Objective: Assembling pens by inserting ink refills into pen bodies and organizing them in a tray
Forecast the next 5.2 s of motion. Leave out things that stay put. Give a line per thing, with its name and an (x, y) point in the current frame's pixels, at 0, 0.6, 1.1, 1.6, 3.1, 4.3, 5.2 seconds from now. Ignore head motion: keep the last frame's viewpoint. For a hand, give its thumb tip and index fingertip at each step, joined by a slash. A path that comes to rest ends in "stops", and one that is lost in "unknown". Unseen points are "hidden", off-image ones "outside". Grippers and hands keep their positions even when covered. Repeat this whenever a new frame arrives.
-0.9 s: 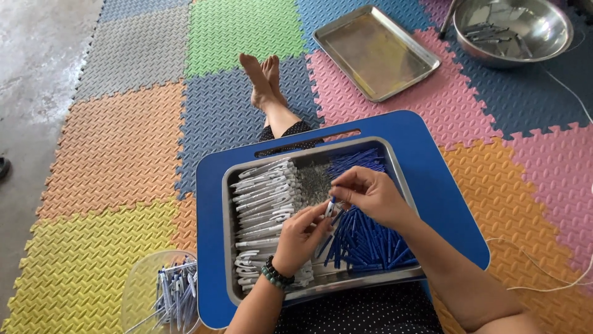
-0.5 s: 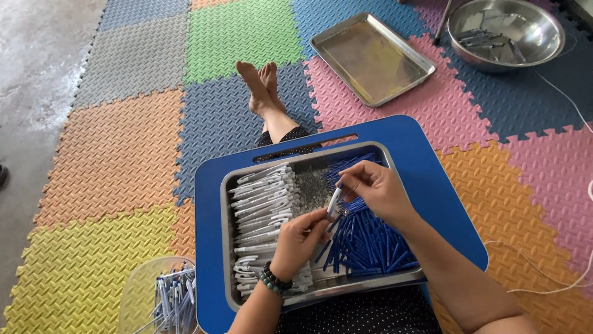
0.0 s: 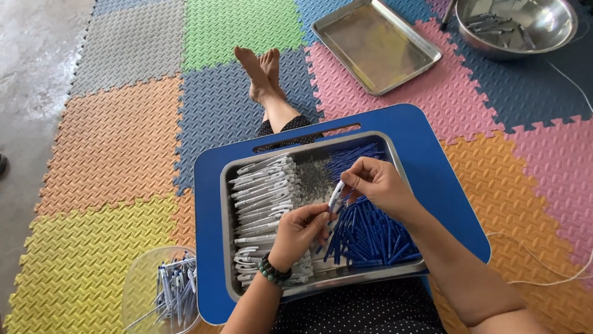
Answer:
white and blue pen: (333, 203) (333, 204) (334, 203) (151, 255) hidden hidden hidden
white pen barrel: hidden hidden hidden hidden (316, 201) (324, 211) (300, 204)
left hand: (325, 214)/(330, 204) (325, 215)/(329, 206) (324, 215)/(328, 206) (155, 270)/(154, 268) (321, 202)/(320, 190) (331, 214)/(329, 199) (297, 201)/(299, 187)
right hand: (345, 175)/(345, 180) (344, 176)/(347, 186) (342, 171)/(348, 189) (333, 197)/(339, 192) (338, 184)/(333, 177) (331, 208)/(330, 198) (356, 178)/(355, 176)

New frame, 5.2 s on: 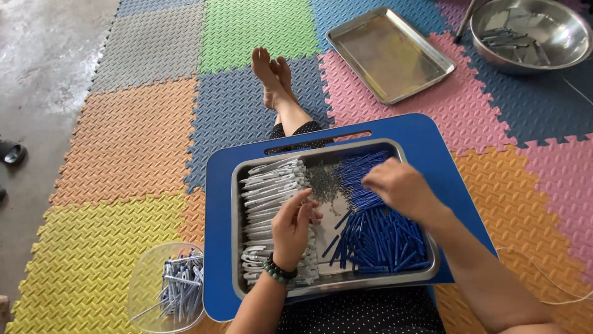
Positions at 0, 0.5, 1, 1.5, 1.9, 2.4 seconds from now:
white pen barrel: (309, 206) (316, 209) (328, 207) (334, 209) (316, 209) (317, 209)
left hand: (305, 203)/(308, 189) (314, 208)/(314, 185) (331, 215)/(329, 192) (335, 220)/(336, 198) (316, 206)/(305, 178) (317, 206)/(316, 188)
right hand: (365, 184)/(365, 181) (367, 190)/(365, 189) (366, 189)/(361, 189) (346, 177)/(335, 180) (342, 210)/(343, 215) (340, 200)/(336, 193)

